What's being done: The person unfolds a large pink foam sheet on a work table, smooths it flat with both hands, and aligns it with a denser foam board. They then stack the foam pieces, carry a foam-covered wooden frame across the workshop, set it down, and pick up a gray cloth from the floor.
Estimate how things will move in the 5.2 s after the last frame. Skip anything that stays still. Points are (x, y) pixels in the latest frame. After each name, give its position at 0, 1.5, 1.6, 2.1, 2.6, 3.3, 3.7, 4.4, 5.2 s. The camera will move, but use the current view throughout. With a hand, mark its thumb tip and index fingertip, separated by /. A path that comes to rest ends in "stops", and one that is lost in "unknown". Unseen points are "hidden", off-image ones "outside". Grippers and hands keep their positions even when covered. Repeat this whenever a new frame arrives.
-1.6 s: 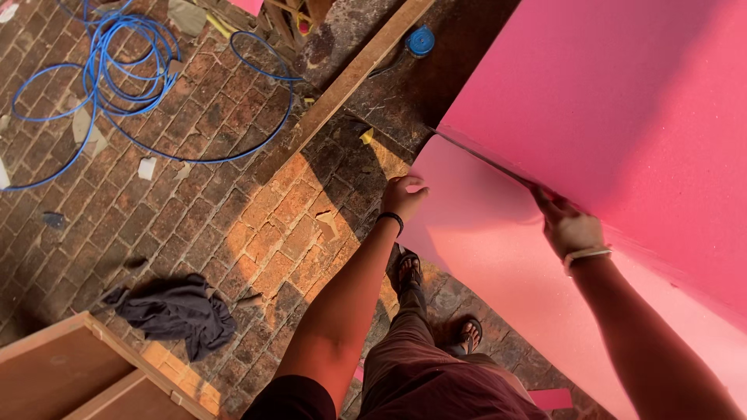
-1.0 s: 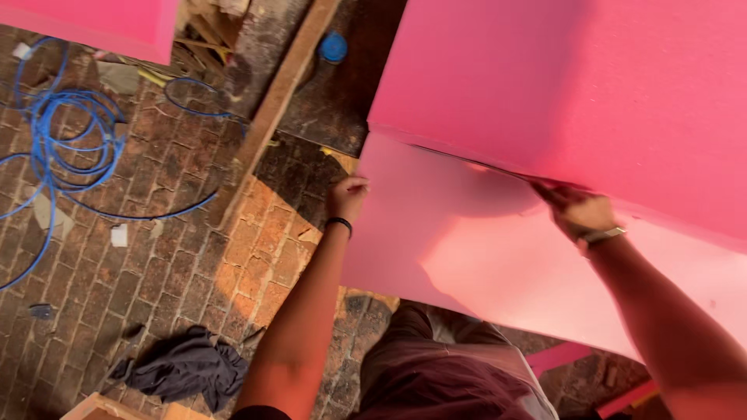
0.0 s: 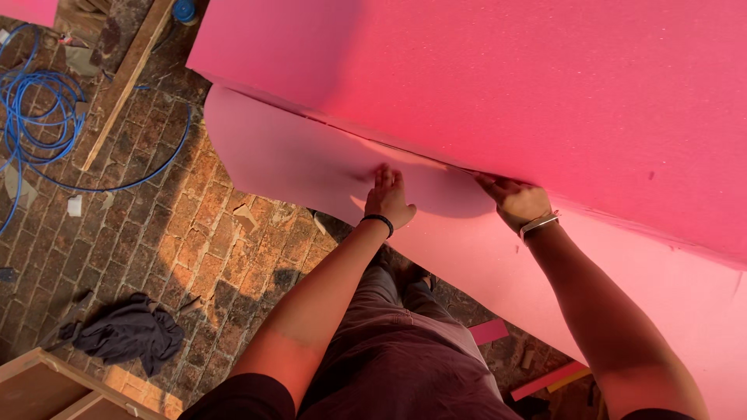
long metal cutting blade: (438, 162) (700, 257) (737, 270) outside outside (700, 196) stops
thin light pink foam sheet: (584, 274) (728, 352) (741, 352) outside outside outside outside outside outside
left hand: (410, 205)/(393, 169) (575, 278)/(553, 229) (574, 278)/(551, 229) (571, 279)/(546, 228) (563, 275)/(550, 227) (563, 250)/(575, 226) (561, 257)/(572, 234) (558, 275)/(554, 221) (583, 277)/(572, 258)
right hand: (513, 198)/(487, 180) outside outside outside outside (735, 295)/outside (685, 403)/(688, 406) outside outside

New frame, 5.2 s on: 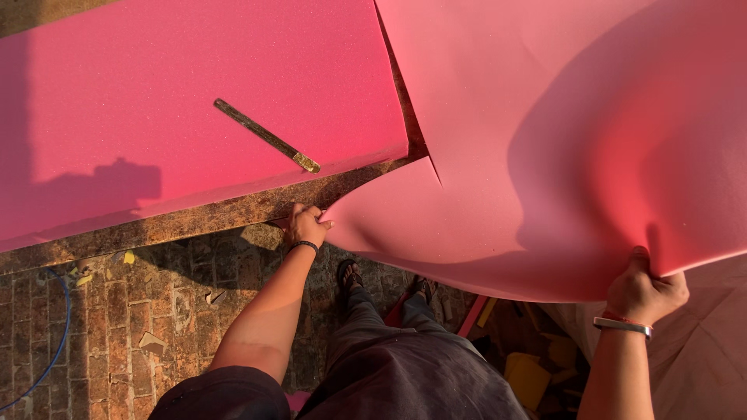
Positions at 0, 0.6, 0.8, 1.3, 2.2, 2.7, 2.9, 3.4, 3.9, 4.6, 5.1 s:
thin light pink foam sheet: (537, 163) (599, 245) (558, 325) outside outside outside outside outside outside hidden hidden
left hand: (335, 223)/(321, 215) (518, 308)/(514, 297) (501, 386)/(515, 382) outside outside outside outside outside outside outside outside/(35, 416)
right hand: (642, 252)/(657, 230) (600, 417)/(630, 384) outside/(504, 413) outside outside outside outside outside outside outside outside

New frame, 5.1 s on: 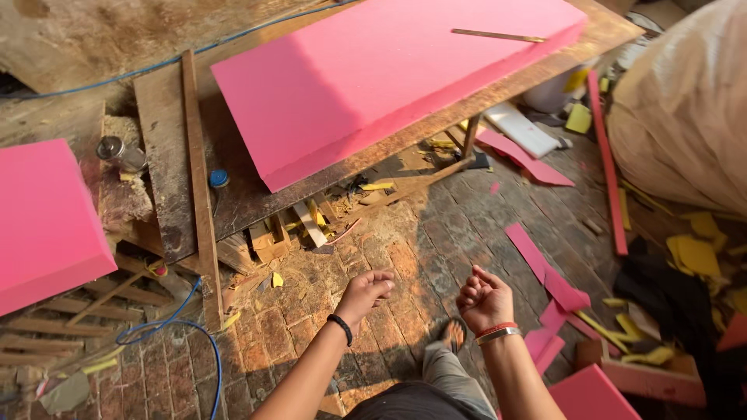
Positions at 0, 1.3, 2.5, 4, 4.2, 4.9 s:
long metal cutting blade: (500, 35) (500, 35) (377, 80) (215, 149) (210, 151) (214, 164)
left hand: (391, 282)/(394, 280) (464, 82)/(463, 78) (385, 142)/(376, 147) (235, 182)/(232, 183) (226, 181)/(223, 181) (312, 147)/(306, 139)
right hand: (480, 270)/(477, 269) (518, 75)/(525, 74) (404, 105)/(403, 103) (276, 158)/(276, 162) (281, 154)/(281, 157) (360, 114)/(364, 113)

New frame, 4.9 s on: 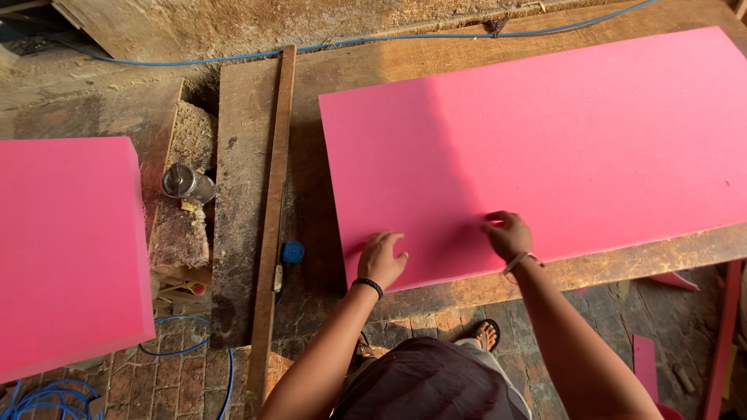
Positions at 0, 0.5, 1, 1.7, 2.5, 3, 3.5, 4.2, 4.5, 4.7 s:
thick pink foam block: (537, 157) (537, 157) (537, 157) (523, 183) (597, 90) (542, 203) (521, 214) stops
left hand: (405, 252)/(400, 234) (481, 244)/(457, 212) (510, 169)/(484, 140) (493, 80)/(478, 84) (677, 117)/(680, 113) (558, 302)/(539, 262) (597, 279)/(602, 244) (594, 200)/(580, 165) (597, 144)/(573, 116) (595, 128)/(569, 101)
right hand: (481, 224)/(484, 219) (534, 232)/(554, 202) (552, 226)/(581, 195) (554, 243)/(588, 202) outside (637, 299)/(619, 301) (613, 277)/(632, 251) outside (716, 155)/outside (699, 124)/(722, 102)

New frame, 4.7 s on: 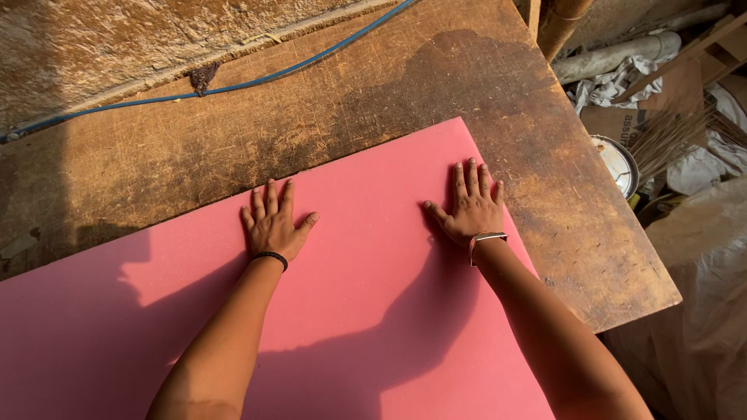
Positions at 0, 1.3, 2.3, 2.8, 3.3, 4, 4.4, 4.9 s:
left hand: (317, 215)/(288, 181) (105, 276)/(64, 260) (15, 327)/outside outside outside outside outside outside
right hand: (426, 202)/(462, 163) (272, 215)/(298, 170) (85, 265)/(98, 216) (83, 312)/(86, 267) outside/(53, 405) outside outside outside

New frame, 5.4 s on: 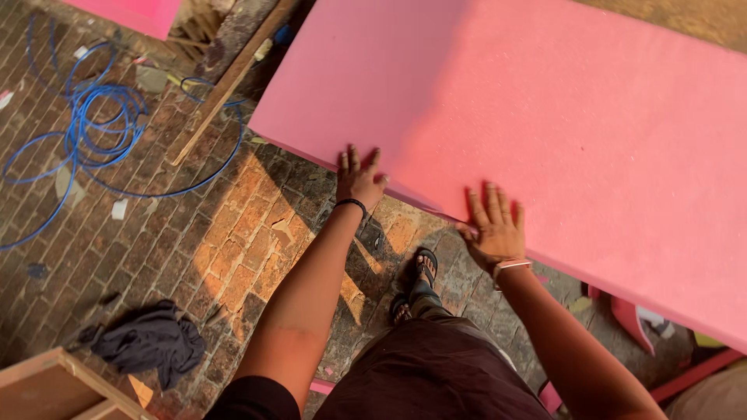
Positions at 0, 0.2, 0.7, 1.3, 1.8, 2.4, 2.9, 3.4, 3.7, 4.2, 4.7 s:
thick pink foam block: (537, 128) (537, 128) (537, 128) (537, 128) (537, 128) (537, 128) (537, 128) (537, 139) (518, 182) (530, 179) (537, 174)
left hand: (390, 172)/(377, 144) (395, 183)/(379, 152) (476, 247)/(472, 198) (472, 233)/(463, 187) (477, 236)/(470, 189) (521, 256)/(523, 217) (517, 263)/(522, 216) (512, 256)/(514, 215) (477, 283)/(488, 247) (474, 259)/(484, 223) (447, 179)/(435, 136)
right hand: (456, 224)/(471, 186) (520, 276)/(562, 240) (471, 389)/(464, 383) (497, 379)/(491, 372) (518, 356)/(532, 360) (709, 304)/outside outside outside (721, 355)/outside (501, 268)/(534, 245) (499, 264)/(526, 247)

